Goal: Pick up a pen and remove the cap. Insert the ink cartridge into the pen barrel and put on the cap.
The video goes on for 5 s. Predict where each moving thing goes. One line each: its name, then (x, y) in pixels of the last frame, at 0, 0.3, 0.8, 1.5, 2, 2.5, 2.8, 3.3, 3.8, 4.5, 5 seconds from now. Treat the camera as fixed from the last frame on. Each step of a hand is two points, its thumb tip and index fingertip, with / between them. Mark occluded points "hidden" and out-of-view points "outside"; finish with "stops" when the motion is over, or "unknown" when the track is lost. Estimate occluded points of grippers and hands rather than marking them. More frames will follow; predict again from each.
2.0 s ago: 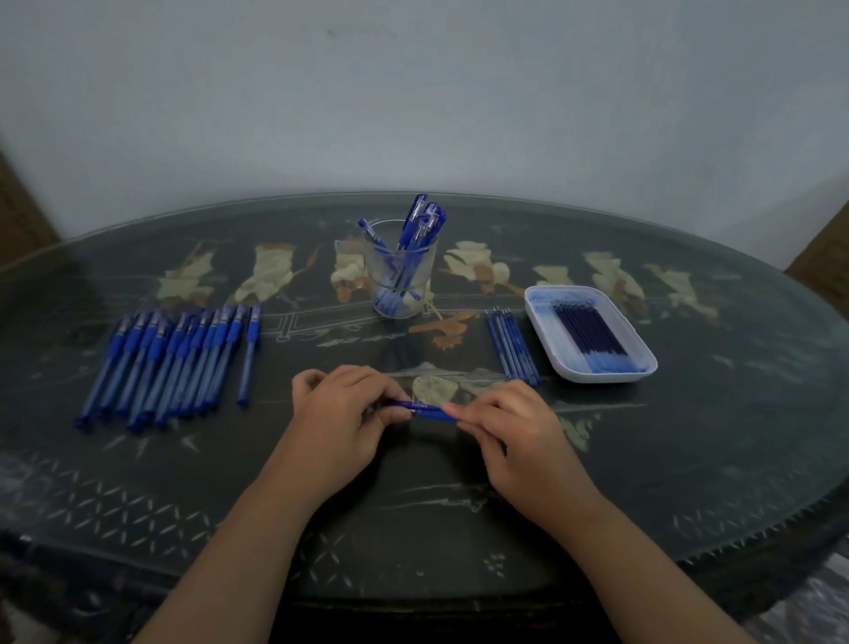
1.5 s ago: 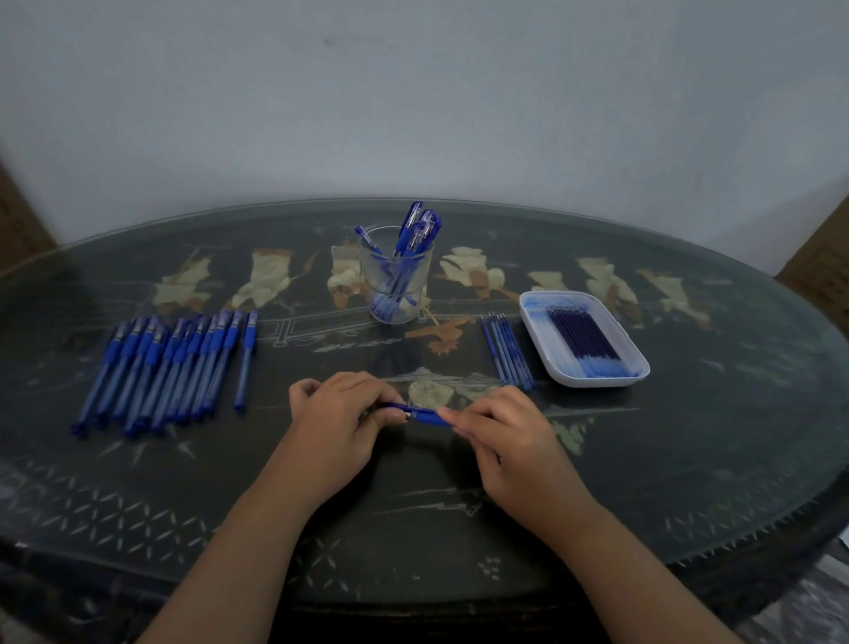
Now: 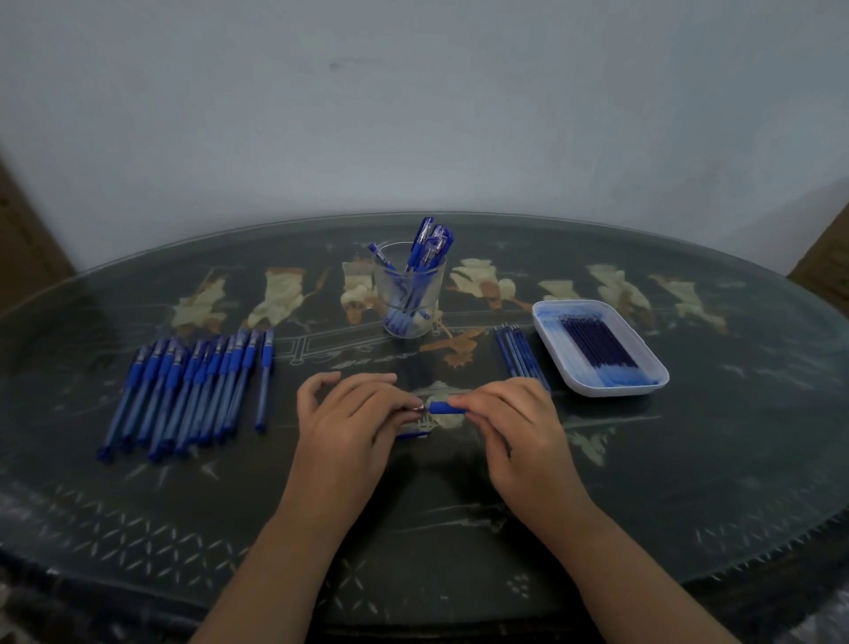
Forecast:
blue pen with rubber grip: (451, 408) (451, 405) (450, 404) (449, 403) (447, 406) (456, 408) (461, 403) (457, 404) (457, 405) (462, 378) (447, 394)
small silver pen tip cone: (422, 408) (418, 403) (417, 403) (417, 402) (414, 404) (412, 403) (384, 384) (352, 419) (378, 420) hidden hidden
thin pale blue ink cartridge: hidden hidden hidden hidden hidden hidden (410, 397) (409, 397) (409, 400) (432, 338) (473, 337)
left hand: (408, 414)/(413, 410) (422, 416)/(416, 393) (412, 414)/(417, 397) (410, 409)/(412, 401) (413, 414)/(413, 402) (406, 407)/(410, 400) (383, 399)/(388, 382) (358, 411)/(367, 397) (375, 421)/(388, 410) (399, 407)/(398, 377) (437, 442)/(435, 407)
right hand: (480, 416)/(457, 399) (481, 414)/(460, 395) (479, 414)/(458, 395) (478, 413)/(458, 392) (473, 415)/(454, 390) (466, 417)/(461, 395) (473, 413)/(463, 391) (470, 413)/(460, 394) (468, 414)/(457, 396) (464, 392)/(463, 371) (462, 381)/(461, 358)

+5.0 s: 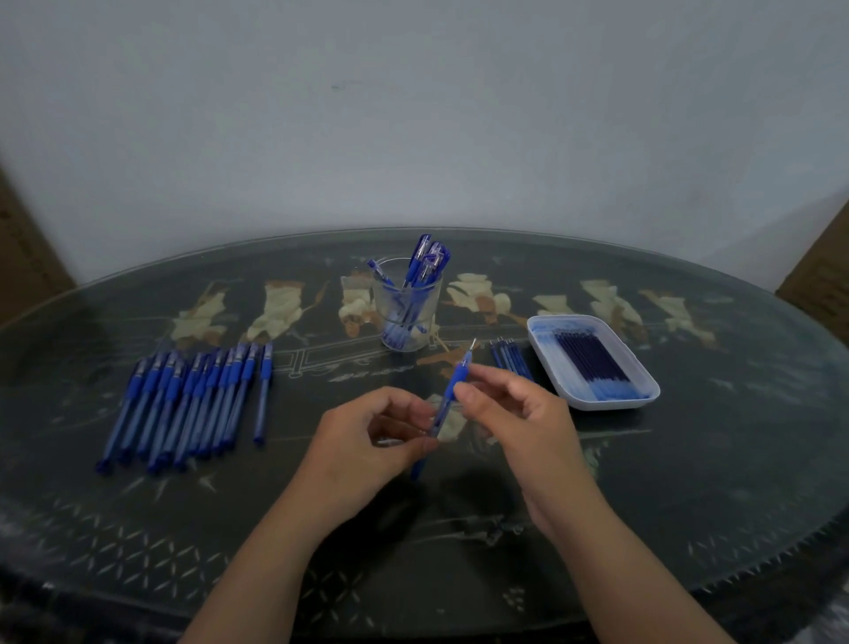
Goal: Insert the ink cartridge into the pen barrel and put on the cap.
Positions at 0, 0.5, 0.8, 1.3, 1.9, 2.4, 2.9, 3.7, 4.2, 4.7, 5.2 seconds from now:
blue pen with rubber grip: (444, 408) (442, 417) (438, 408) (396, 388) (403, 389) (403, 389) (399, 386) (394, 379) stops
thin pale blue ink cartridge: (470, 352) (499, 363) (500, 345) (488, 373) (495, 389) (499, 388) (505, 385) (506, 378) stops
thin dark blue ink cartridge: hidden hidden hidden hidden hidden hidden hidden hidden hidden (557, 340) (461, 378)
left hand: (434, 455)/(433, 420) (420, 454)/(429, 428) (412, 448)/(423, 423) (383, 431)/(388, 406) (387, 432)/(393, 408) (387, 432)/(393, 408) (384, 429)/(391, 405) (380, 421)/(384, 397) (387, 421)/(388, 397) stops
right hand: (458, 395)/(458, 372) (518, 366)/(504, 352) (516, 340)/(518, 316) (485, 349)/(488, 340) (488, 360)/(486, 353) (492, 356)/(485, 355) (501, 355)/(487, 352) (502, 346)/(489, 336) (575, 366)/(563, 358) (569, 356)/(560, 355) (457, 390)/(452, 373)

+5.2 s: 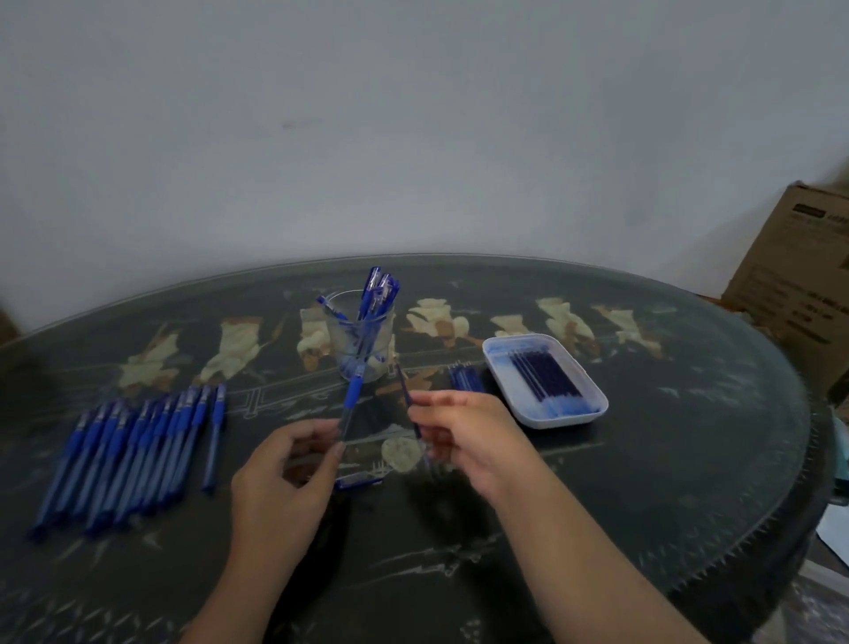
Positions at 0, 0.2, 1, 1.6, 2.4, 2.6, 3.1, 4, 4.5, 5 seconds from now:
blue pen with rubber grip: (348, 414) (347, 416) (375, 432) (368, 428) (252, 402) (259, 401) (333, 418) (348, 433) (362, 444) (347, 429)
small silver pen tip cone: hidden hidden hidden hidden hidden hidden (388, 374) (396, 417) (408, 438) (386, 411)
thin dark blue ink cartridge: (411, 409) (382, 444) (461, 357) (415, 374) (252, 399) (258, 399) (333, 418) hidden hidden hidden
left hand: (343, 457)/(341, 432) (341, 459)/(340, 433) (349, 468)/(362, 440) (347, 465)/(358, 435) (259, 436)/(248, 415) (263, 437)/(253, 417) (307, 451)/(319, 425) (311, 457)/(338, 434) (319, 463)/(345, 443) (316, 457)/(337, 433)
right hand: (408, 422)/(403, 404) (374, 443)/(368, 421) (445, 368)/(438, 345) (409, 393)/(392, 377) (301, 493)/(299, 483) (300, 492)/(308, 489) (394, 381)/(390, 364) (402, 421)/(398, 409) (382, 414)/(400, 432) (386, 407)/(401, 404)

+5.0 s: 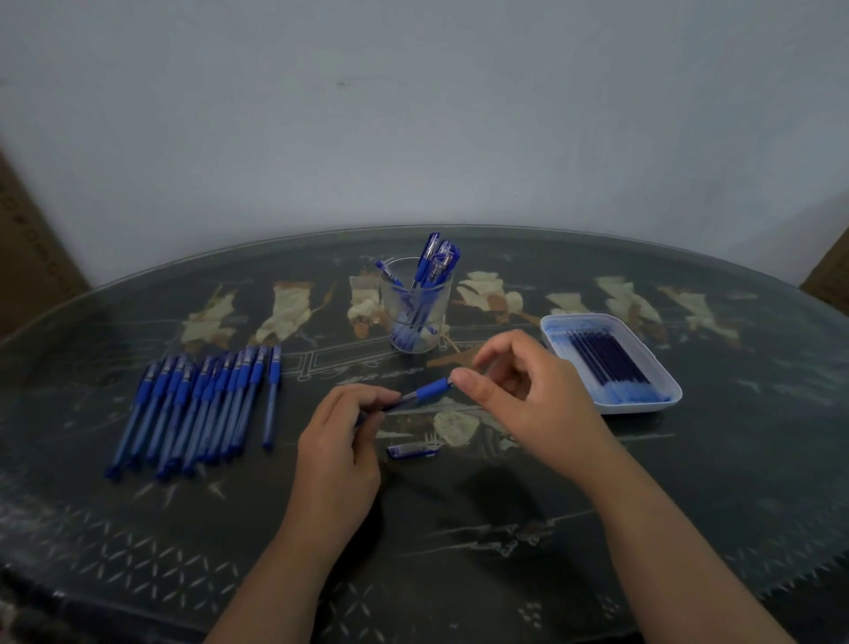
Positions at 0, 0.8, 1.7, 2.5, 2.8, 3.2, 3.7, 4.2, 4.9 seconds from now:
blue pen with rubber grip: (410, 397) (408, 396) (409, 399) (375, 372) (389, 373) (410, 385) (431, 397) stops
clear blue pen cap: (413, 450) (413, 450) (413, 450) (407, 455) (446, 385) (495, 350) (479, 343) (459, 357) (450, 357)
small silver pen tip cone: (454, 381) (450, 376) hidden (403, 323) (414, 331) (439, 343) (457, 360) hidden hidden
left hand: (374, 423)/(399, 400) (374, 422)/(400, 399) (375, 424)/(399, 401) (357, 410)/(371, 374) (363, 416)/(382, 360) (378, 423)/(407, 367) (398, 440)/(429, 383) (402, 442)/(429, 383) (400, 444)/(422, 386)
right hand: (455, 377)/(467, 375) (452, 373)/(462, 390) (454, 384)/(451, 382) (399, 465)/(388, 414) (454, 391)/(434, 353) (504, 345)/(493, 312) (489, 342)/(487, 321) (464, 365)/(460, 337) (450, 372)/(458, 372)

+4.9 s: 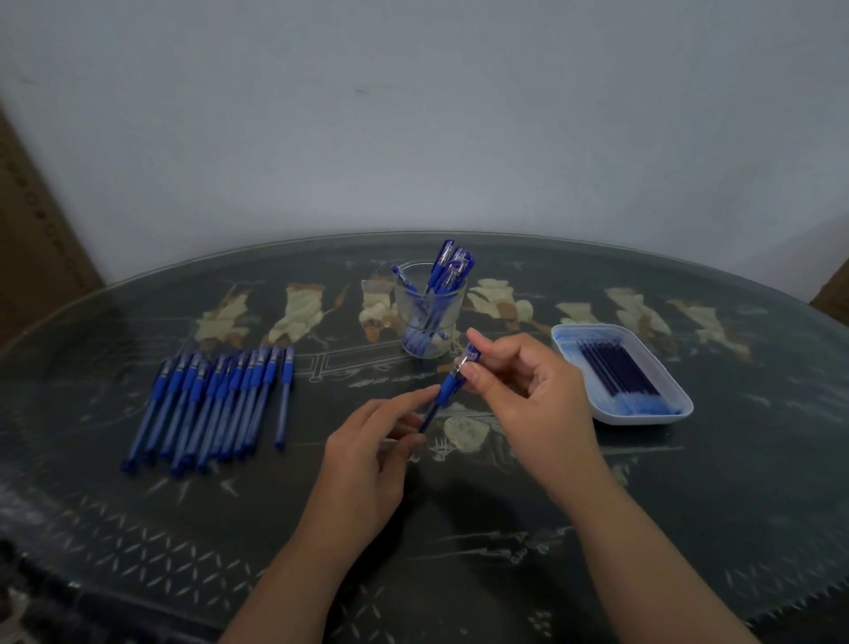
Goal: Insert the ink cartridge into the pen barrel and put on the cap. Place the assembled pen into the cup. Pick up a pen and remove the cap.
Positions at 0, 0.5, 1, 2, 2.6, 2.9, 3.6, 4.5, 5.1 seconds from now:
blue pen with rubber grip: (439, 401) (474, 349) (433, 249) (427, 304) hidden hidden hidden hidden hidden
clear blue pen cap: (466, 363) (517, 307) (463, 214) (445, 268) hidden hidden hidden hidden hidden
blue pen with rubber grip: (285, 396) (285, 396) (285, 396) (285, 396) (285, 396) (285, 396) (289, 394) (501, 427) (494, 427)
clear blue pen cap: (289, 359) (289, 359) (289, 359) (289, 359) (289, 359) (289, 359) (284, 359) (447, 424) (447, 428)
left hand: (411, 448)/(437, 391) (405, 428)/(410, 394) (385, 440)/(381, 411) (385, 433)/(385, 405) (355, 421)/(356, 393) (221, 430)/(223, 402) (223, 429)/(228, 401) (446, 446)/(454, 396) (443, 448)/(462, 411)
right hand: (465, 378)/(474, 378) (515, 323)/(522, 291) (467, 220)/(467, 195) (438, 278)/(431, 270) (423, 346)/(417, 335) (340, 409)/(334, 414) (287, 401)/(294, 397) (536, 433)/(508, 422) (535, 440)/(485, 405)

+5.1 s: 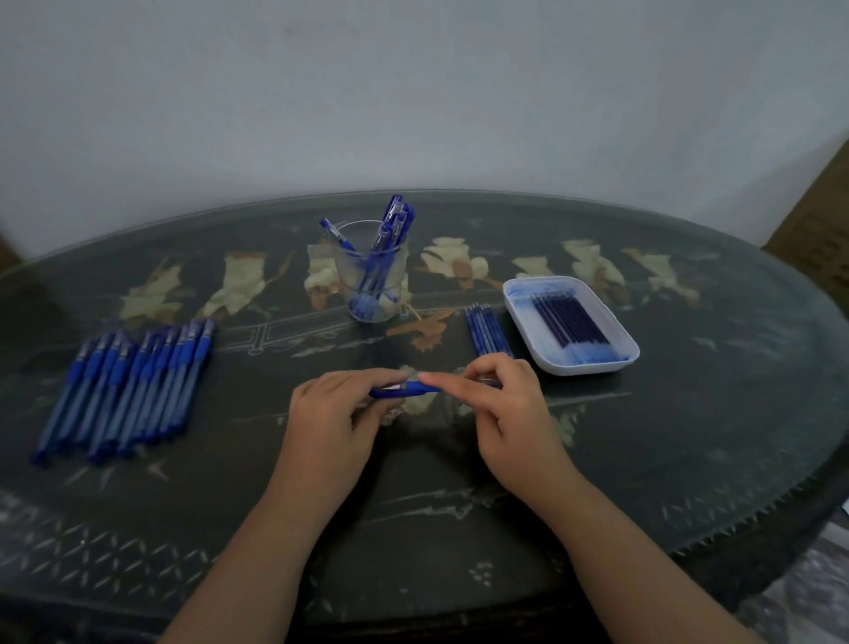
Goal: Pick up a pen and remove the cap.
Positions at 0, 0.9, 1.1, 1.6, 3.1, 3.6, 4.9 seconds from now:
blue pen with rubber grip: (438, 386) (449, 394) (451, 395) (472, 379) (423, 385) (433, 390) (436, 380)
clear blue pen cap: (389, 392) (411, 396) (413, 397) (369, 375) (361, 397) stops
left hand: (385, 413)/(403, 373) (406, 408)/(414, 383) (410, 407)/(414, 389) (361, 384)/(372, 373) (389, 394)/(396, 393) (391, 398)/(398, 398) (408, 385)/(401, 357)
right hand: (481, 397)/(427, 365) (451, 395)/(438, 375) (452, 396)/(439, 376) (472, 383)/(467, 362) (432, 381)/(420, 365) (444, 386)/(430, 369) (443, 380)/(430, 361)

